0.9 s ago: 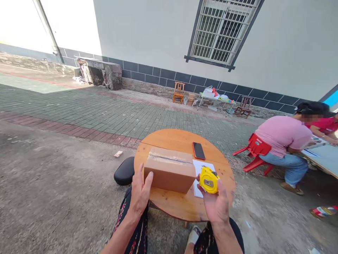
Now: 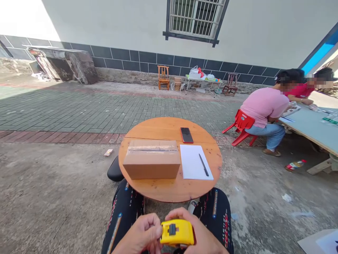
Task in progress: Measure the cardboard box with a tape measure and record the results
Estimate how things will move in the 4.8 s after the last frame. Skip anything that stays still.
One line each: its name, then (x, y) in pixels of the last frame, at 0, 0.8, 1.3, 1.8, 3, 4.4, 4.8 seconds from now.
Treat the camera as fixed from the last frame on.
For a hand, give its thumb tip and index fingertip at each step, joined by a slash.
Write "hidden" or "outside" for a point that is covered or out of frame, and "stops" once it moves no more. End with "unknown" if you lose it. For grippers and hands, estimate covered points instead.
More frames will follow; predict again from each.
yellow tape measure: (177, 233) (188, 224) (186, 225) (186, 153) (187, 139) (179, 165) (163, 174)
left hand: (164, 225)/(157, 232) (151, 210)/(148, 219) (152, 213)/(145, 222) (123, 150)/(122, 156) (133, 143)/(132, 147) (144, 132)/(141, 137) (159, 137)/(157, 136)
right hand: outside/(169, 220) (190, 244)/(182, 218) (189, 247)/(182, 219) (184, 159)/(189, 150) (184, 138)/(187, 136) (170, 167)/(178, 156) (151, 177)/(163, 161)

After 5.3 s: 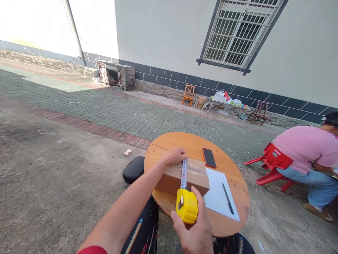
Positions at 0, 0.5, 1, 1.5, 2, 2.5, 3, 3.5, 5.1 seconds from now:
yellow tape measure: (187, 206) (185, 207) (214, 231) (218, 237) (215, 228) (212, 220) (202, 235) (179, 201) (189, 169)
brown cardboard box: (180, 178) (180, 178) (182, 178) (181, 167) (178, 168) (183, 168) stops
left hand: (190, 156)/(185, 157) (188, 155)/(185, 158) (186, 180)/(187, 167) (182, 157)/(184, 157) (185, 154)/(179, 155) (202, 196)/(194, 205) (184, 165)/(176, 169) (181, 152)/(178, 154) (160, 167)/(157, 159)
right hand: (177, 208)/(192, 189) (178, 211)/(192, 192) (207, 234)/(219, 214) (213, 240)/(224, 219) unknown

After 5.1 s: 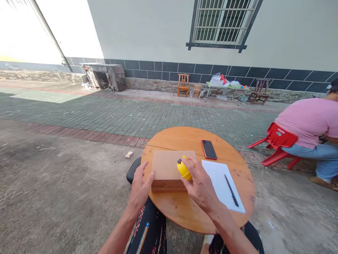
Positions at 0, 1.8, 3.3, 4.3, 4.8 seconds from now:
yellow tape measure: (184, 169) (165, 151) stops
black pen: (231, 190) (271, 219) (246, 213) (225, 199) (221, 198)
left hand: (153, 172)/(150, 163) (193, 243)/(201, 242) (208, 217)/(210, 205) (203, 209)/(208, 204) (201, 208)/(206, 202)
right hand: (185, 177)/(180, 161) (270, 221)/(265, 210) (240, 206)/(238, 198) (212, 190)/(210, 192) (208, 190)/(206, 192)

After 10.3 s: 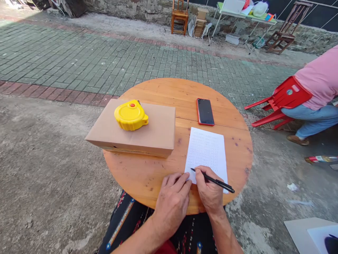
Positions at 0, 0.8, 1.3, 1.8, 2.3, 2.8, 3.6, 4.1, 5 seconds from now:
black pen: (213, 181) (216, 181) (215, 180) (222, 182) (219, 181) (218, 180) (227, 185) (221, 183) (226, 179)
right hand: (199, 169)/(195, 171) (200, 168)/(196, 171) (200, 169)/(196, 171) (203, 169)/(199, 170) (202, 168)/(198, 170) (202, 168)/(198, 170) (208, 167)/(205, 165) (215, 168)/(209, 157) (224, 186)/(222, 173)

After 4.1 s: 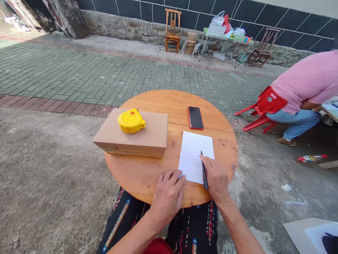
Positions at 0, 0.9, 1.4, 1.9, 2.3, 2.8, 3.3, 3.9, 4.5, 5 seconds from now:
black pen: (204, 171) (208, 167) (208, 167) (208, 167) (208, 167) (208, 167) (228, 156) (213, 168) (205, 166) (203, 162)
left hand: (179, 186)/(187, 178) (180, 187)/(187, 180) (189, 193)/(191, 178) (187, 195)/(189, 176) (155, 203)/(157, 187) (94, 172)/(89, 157) (104, 198)/(99, 177) (202, 186)/(203, 181) (190, 188)/(195, 182) (193, 189)/(196, 178)
right hand: (205, 165)/(199, 156) (212, 181)/(211, 169) (203, 179)/(203, 168) (206, 172)/(203, 162) (212, 174)/(210, 163) (208, 153)/(208, 145) (225, 150)/(221, 149) (208, 167)/(204, 165) (207, 166)/(204, 163) (204, 161)/(200, 160)

